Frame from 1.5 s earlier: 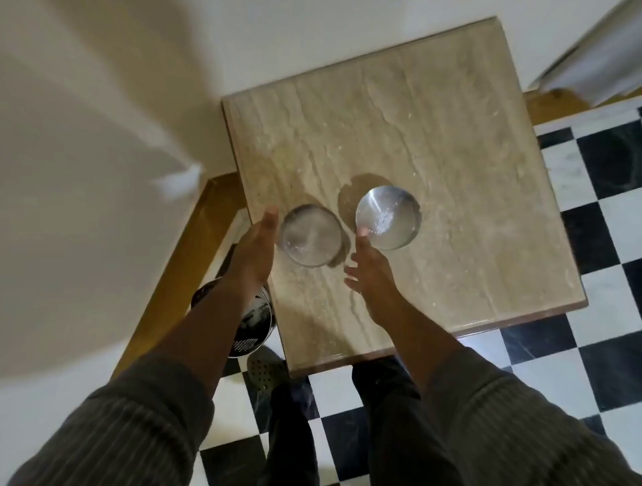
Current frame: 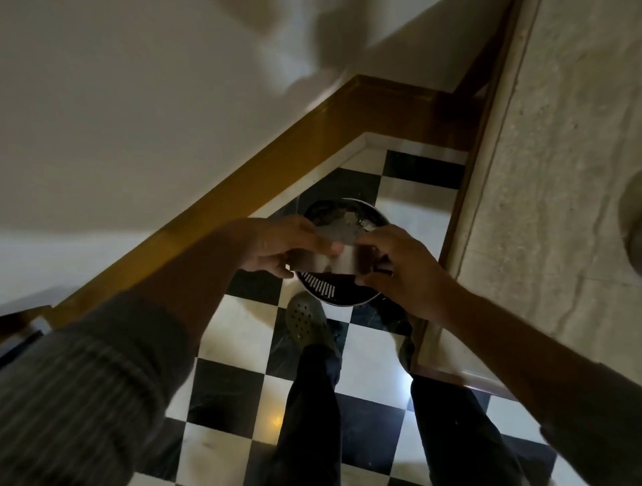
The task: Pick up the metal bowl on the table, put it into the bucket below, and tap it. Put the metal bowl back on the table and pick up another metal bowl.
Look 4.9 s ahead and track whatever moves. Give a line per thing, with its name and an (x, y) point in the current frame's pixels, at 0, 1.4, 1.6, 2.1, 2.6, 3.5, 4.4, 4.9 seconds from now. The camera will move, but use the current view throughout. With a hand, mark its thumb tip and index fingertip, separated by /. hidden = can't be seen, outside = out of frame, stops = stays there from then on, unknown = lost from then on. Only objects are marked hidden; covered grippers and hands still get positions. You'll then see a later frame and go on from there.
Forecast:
round steel bowl: (336, 251) (353, 249) (345, 250) (342, 251) (365, 224) (572, 210) stops
round steel bowl: outside outside outside outside outside outside outside (636, 243)
left hand: (340, 257)/(330, 239) (367, 287)/(337, 210) (358, 285)/(328, 212) (308, 227)/(320, 230) (332, 204)/(341, 202) (570, 182)/(584, 184) outside outside
right hand: (357, 281)/(347, 246) (357, 330)/(349, 237) (373, 294)/(364, 228) (369, 261)/(362, 256) (403, 236)/(392, 231) (602, 236)/(585, 239) outside outside

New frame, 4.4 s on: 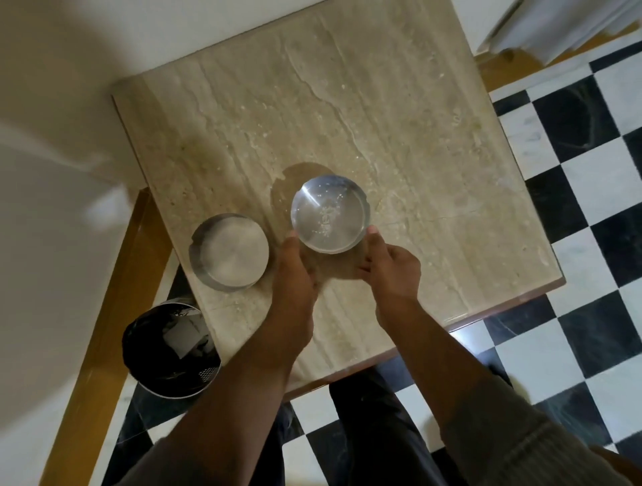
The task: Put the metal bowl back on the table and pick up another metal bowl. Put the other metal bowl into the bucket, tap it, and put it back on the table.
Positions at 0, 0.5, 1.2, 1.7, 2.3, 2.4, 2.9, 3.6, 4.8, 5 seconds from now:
round steel bowl: (330, 213) (327, 221) (174, 301) (153, 353) (153, 337) (157, 337) (160, 347) (167, 337) (187, 290) (238, 256)
left hand: (297, 229)/(318, 232) (288, 204)/(307, 210) (64, 331)/(101, 318) (64, 373)/(101, 366) (118, 399)/(105, 314) (132, 397)/(89, 319) (143, 394)/(94, 331) (155, 383)/(105, 331) (69, 325)/(106, 309) (128, 275)/(159, 256)
right hand: (367, 223)/(359, 250) (358, 236)/(357, 235) (178, 323)/(187, 306) (127, 385)/(134, 365) (114, 389)/(113, 357) (131, 394)/(108, 333) (159, 416)/(109, 358) (180, 382)/(137, 357) (198, 302)/(185, 302) (262, 268)/(243, 268)

